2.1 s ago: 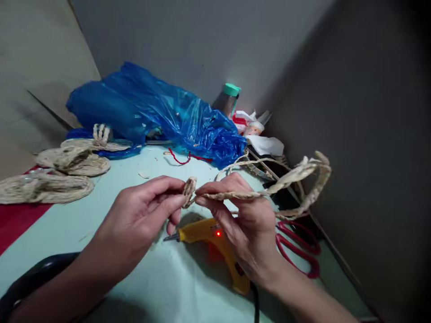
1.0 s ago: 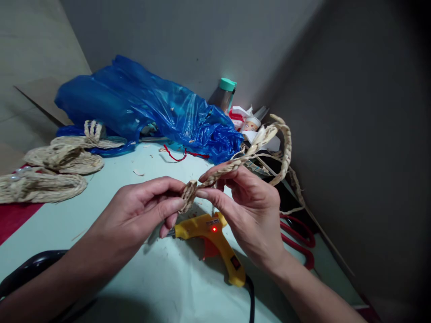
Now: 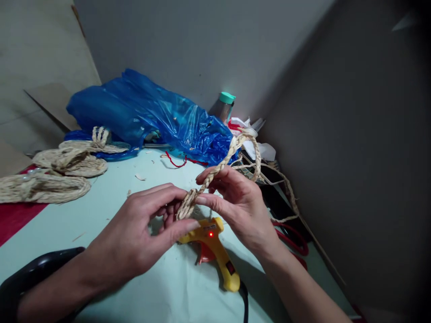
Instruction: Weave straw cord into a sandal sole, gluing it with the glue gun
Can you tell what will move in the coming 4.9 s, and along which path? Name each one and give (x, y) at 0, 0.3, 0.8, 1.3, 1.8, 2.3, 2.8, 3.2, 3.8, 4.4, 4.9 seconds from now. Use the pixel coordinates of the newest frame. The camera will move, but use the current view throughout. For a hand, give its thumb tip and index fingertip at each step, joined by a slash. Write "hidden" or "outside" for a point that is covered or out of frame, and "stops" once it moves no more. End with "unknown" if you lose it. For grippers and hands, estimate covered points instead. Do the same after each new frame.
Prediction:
braided straw cord with coiled sole: (187, 205) (183, 203) (183, 202) (194, 181) (176, 182) (147, 165) (169, 175) (183, 186) (187, 195) (193, 202) (186, 197)
left hand: (195, 214)/(190, 217) (183, 208)/(191, 207) (174, 206)/(186, 205) (182, 184)/(182, 169) (181, 190)/(181, 183) (162, 171)/(166, 173) (181, 188)/(186, 176) (187, 199)/(195, 187) (187, 204)/(195, 192) (191, 213)/(200, 206) (193, 208)/(197, 200)
right hand: (194, 197)/(200, 182) (190, 204)/(195, 180) (185, 207)/(196, 185) (201, 192)/(214, 178) (182, 205)/(187, 187) (186, 211)/(179, 211) (174, 232)/(177, 236) (172, 232)/(177, 233) (172, 231)/(172, 239) (179, 227)/(187, 250) (182, 212)/(197, 200)

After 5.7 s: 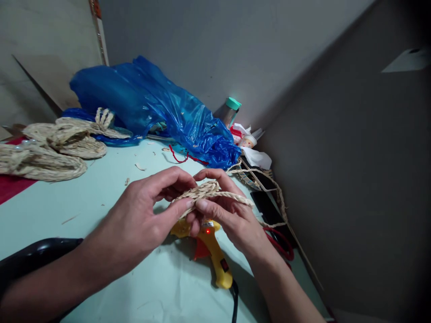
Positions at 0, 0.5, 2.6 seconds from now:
braided straw cord with coiled sole: (201, 192) (211, 184) (180, 173)
left hand: (201, 196)/(204, 193) (210, 209)/(208, 174) unknown
right hand: (196, 201)/(198, 181) (208, 195)/(217, 178) (211, 180)/(204, 180)

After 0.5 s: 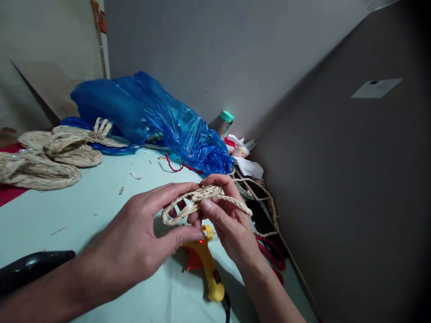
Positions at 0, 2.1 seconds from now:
braided straw cord with coiled sole: (204, 195) (175, 184)
right hand: (201, 205)/(209, 189) (204, 190)/(198, 191)

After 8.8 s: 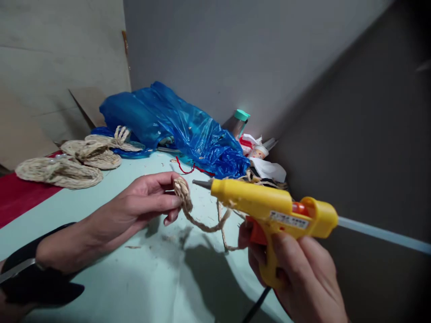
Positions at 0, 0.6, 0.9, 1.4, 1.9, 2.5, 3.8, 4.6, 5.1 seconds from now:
braided straw cord with coiled sole: (182, 193) (131, 144) (139, 150) (151, 154) (165, 169) (186, 198) (190, 199) (195, 205) (199, 205)
yellow hot glue gun: (273, 212) (192, 261) (185, 260) (189, 261) stops
left hand: (185, 200)/(188, 192) (141, 144)/(130, 142) (143, 145)/(139, 141) (157, 156)/(156, 144) (171, 171)/(170, 156) (188, 195)/(189, 185) (189, 197)/(187, 192) (192, 201)/(191, 200) (200, 212)/(201, 192)
right hand: (272, 236)/(247, 228) (199, 261)/outside (194, 241)/(175, 315) (223, 228)/(226, 198) (208, 214)/(195, 212) (200, 213)/(196, 218) (193, 208)/(202, 213) (202, 208)/(200, 174) (204, 211)/(203, 172)

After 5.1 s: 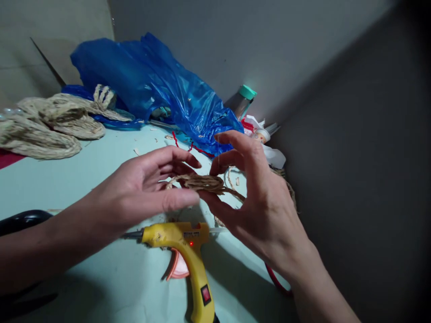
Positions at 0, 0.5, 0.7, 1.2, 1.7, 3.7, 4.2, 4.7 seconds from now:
braided straw cord with coiled sole: (203, 184) (208, 186) (210, 189) (207, 191) (195, 176) (199, 189) (200, 194) (197, 194)
left hand: (206, 192)/(207, 169) (197, 196)/(195, 161) (197, 199)/(200, 160) (199, 210)/(203, 164) (180, 184)/(193, 155) (189, 192)/(194, 182) (193, 195)/(196, 188) (190, 194)/(192, 188)
right hand: (207, 192)/(213, 144) (207, 196)/(223, 143) (211, 197)/(224, 142) (207, 198)/(217, 144) (261, 141)/(256, 146) (221, 208)/(214, 192) (221, 216)/(211, 201) (218, 219)/(211, 209)

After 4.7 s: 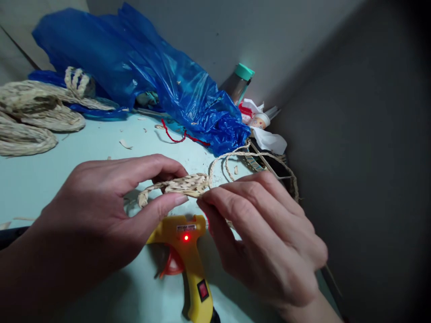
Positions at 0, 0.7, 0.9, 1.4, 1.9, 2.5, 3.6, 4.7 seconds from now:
braided straw cord with coiled sole: (187, 186) (187, 192) (187, 188) (186, 192) (207, 163) (248, 150) (244, 167) (266, 128)
left hand: (179, 186)/(182, 179) (177, 192)/(183, 184) (179, 190)/(184, 183) (184, 193)/(187, 179) (125, 89)/(154, 117) (227, 158)/(216, 154) (244, 165)/(219, 133) (159, 143)/(160, 131)
right hand: (211, 212)/(202, 201) (206, 206)/(209, 213) (209, 200)/(209, 205) (208, 201)/(202, 184) (219, 176)/(221, 170) (264, 178)/(271, 175) unknown

